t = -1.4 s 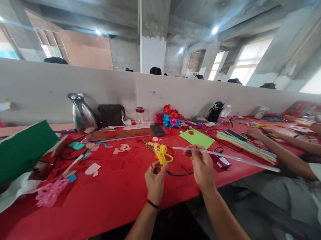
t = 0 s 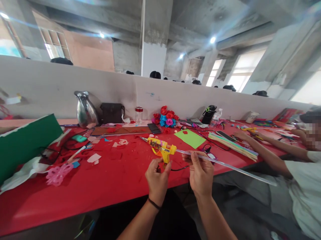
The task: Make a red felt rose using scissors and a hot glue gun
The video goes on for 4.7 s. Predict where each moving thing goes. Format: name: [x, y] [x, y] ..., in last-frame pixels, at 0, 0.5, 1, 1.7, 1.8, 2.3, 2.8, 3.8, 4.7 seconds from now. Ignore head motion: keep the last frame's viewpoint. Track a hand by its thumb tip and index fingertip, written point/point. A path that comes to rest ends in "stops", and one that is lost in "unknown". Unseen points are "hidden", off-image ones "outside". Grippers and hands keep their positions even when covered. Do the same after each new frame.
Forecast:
yellow hot glue gun: [164, 149] [166, 150] [165, 151] [159, 151] [159, 148] [152, 151] [149, 153] [149, 152] [149, 155]
long translucent glue stick: [221, 163] [224, 171] [218, 167] [206, 175] [205, 173] [189, 150] [186, 149] [185, 145] [195, 161]
small red felt strip: hidden hidden hidden hidden hidden [132, 164] [133, 156] stops
left hand: [169, 162]/[165, 160] [169, 163]/[167, 162] [169, 164]/[167, 164] [163, 167]/[163, 167] [152, 166]/[151, 162] [127, 162]/[133, 159] [129, 155]/[133, 145] stops
right hand: [194, 153]/[192, 153] [193, 155]/[193, 154] [192, 154]/[191, 158] [154, 158]/[154, 159] [154, 154]/[154, 154] [148, 155]/[150, 161] [145, 157]/[148, 162] [145, 156]/[148, 161] [146, 159]/[144, 157]

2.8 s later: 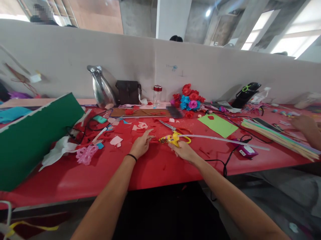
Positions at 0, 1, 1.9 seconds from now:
long translucent glue stick: [222, 139] [221, 135] [236, 157]
right hand: [168, 144]/[170, 148] [168, 143]/[171, 148] [169, 146]/[166, 143]

